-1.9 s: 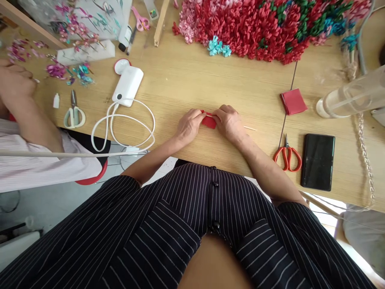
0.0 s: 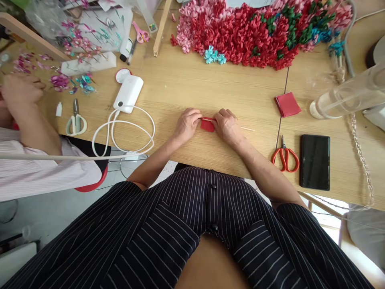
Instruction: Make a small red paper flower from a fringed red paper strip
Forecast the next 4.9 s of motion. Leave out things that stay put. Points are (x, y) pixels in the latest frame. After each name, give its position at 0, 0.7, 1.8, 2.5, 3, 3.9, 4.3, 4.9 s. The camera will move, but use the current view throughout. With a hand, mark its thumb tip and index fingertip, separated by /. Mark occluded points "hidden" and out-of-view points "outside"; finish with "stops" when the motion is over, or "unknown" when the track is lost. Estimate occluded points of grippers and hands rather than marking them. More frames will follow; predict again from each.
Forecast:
left hand: (198, 118)/(203, 119) (199, 118)/(204, 117) (198, 116)/(203, 116) (200, 111)/(203, 113) (201, 114)/(202, 116) (192, 112)/(195, 105) (196, 134)/(200, 134) (197, 135)/(203, 130)

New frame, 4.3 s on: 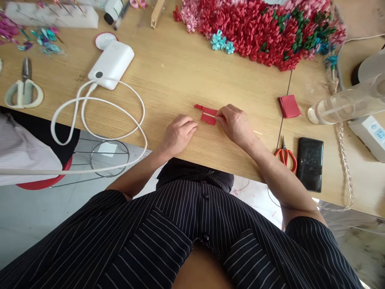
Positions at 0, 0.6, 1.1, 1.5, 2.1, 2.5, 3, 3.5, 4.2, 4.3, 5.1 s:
left hand: (195, 125)/(198, 127) (196, 127)/(202, 122) (196, 127)/(203, 123) (198, 128)/(202, 125) (198, 120)/(200, 121) (199, 118)/(199, 122) (200, 118)/(199, 125) (199, 119)/(201, 122) (197, 115)/(201, 118) (198, 117)/(201, 120) (200, 117)/(205, 117)
right hand: (218, 117)/(215, 119) (213, 119)/(208, 121) (213, 120)/(207, 123) (212, 122)/(208, 125) (211, 121)/(207, 124) (213, 117)/(208, 117) (207, 112)/(204, 114) (206, 111)/(203, 113) (212, 118)/(209, 124) (212, 118)/(209, 124) (216, 111)/(212, 117)

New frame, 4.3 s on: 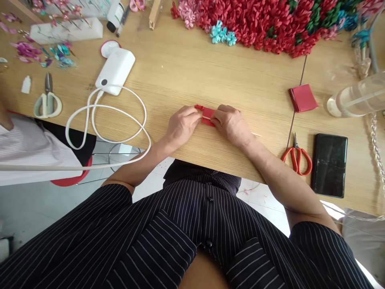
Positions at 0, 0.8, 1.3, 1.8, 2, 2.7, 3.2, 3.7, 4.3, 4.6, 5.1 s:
thin wooden stick: (231, 126) (233, 124) (234, 123) (234, 121) (233, 120) (234, 121) (234, 121) (235, 121) (241, 122) (238, 124) (237, 124)
left hand: (199, 116)/(202, 119) (201, 116)/(207, 116) (203, 115)/(207, 115) (197, 108)/(202, 107) (203, 107)/(205, 109) (203, 113)/(207, 113) (203, 110)/(205, 109) stops
right hand: (213, 116)/(212, 123) (217, 109)/(214, 116) (218, 114)/(214, 117) (218, 113)/(213, 117) (218, 113)/(213, 117) (218, 112)/(215, 117) (219, 113)/(215, 117) (220, 112)/(217, 118) stops

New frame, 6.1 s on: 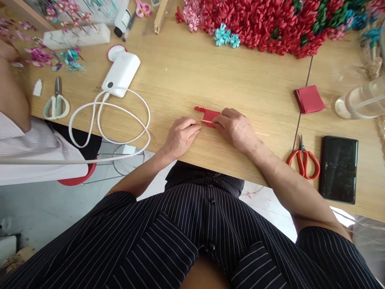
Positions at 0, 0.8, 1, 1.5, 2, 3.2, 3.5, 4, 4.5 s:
left hand: (200, 128)/(202, 128) (199, 128)/(203, 127) (198, 127)/(203, 125) (200, 122)/(202, 123) (200, 119)/(201, 124) (203, 117)/(206, 119) stops
right hand: (216, 121)/(214, 126) (214, 120)/(212, 125) (215, 121)/(213, 126) (215, 121)/(213, 127) (213, 114)/(208, 117) (215, 118)/(214, 125) (216, 119)/(214, 126) (212, 113)/(210, 116) (217, 117)/(215, 123)

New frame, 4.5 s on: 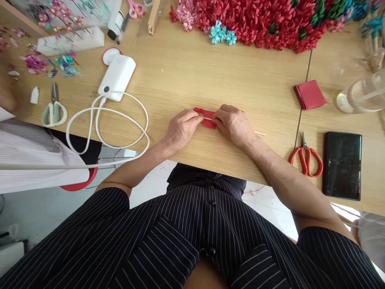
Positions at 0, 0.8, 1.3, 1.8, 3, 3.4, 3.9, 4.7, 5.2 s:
left hand: (200, 119)/(204, 119) (204, 118)/(206, 117) (204, 118)/(206, 115) (204, 116)/(206, 115) (201, 113)/(204, 113) (200, 113)/(207, 108) (200, 111)/(207, 107) (199, 128)/(202, 129) (198, 129)/(202, 128)

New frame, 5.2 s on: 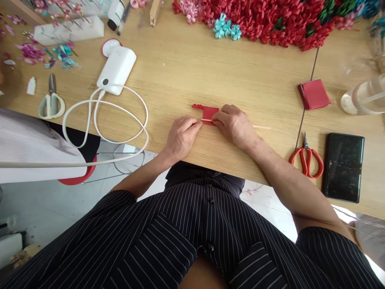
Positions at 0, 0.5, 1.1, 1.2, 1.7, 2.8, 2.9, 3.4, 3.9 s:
thin wooden stick: (236, 124) (236, 124) (235, 127) (235, 128) (233, 132) (236, 126) stops
left hand: (199, 126)/(203, 125) (199, 122)/(204, 121) (199, 118)/(201, 122) (199, 118)/(201, 123) (201, 118)/(202, 124) (204, 117)/(206, 118) (205, 116)/(206, 117) (203, 115)/(206, 117) (205, 114)/(206, 114)
right hand: (216, 119)/(212, 123) (215, 118)/(212, 122) (215, 115)/(210, 116) (213, 112)/(208, 114) (208, 111)/(207, 113) (215, 111)/(212, 115) (215, 111)/(213, 116) stops

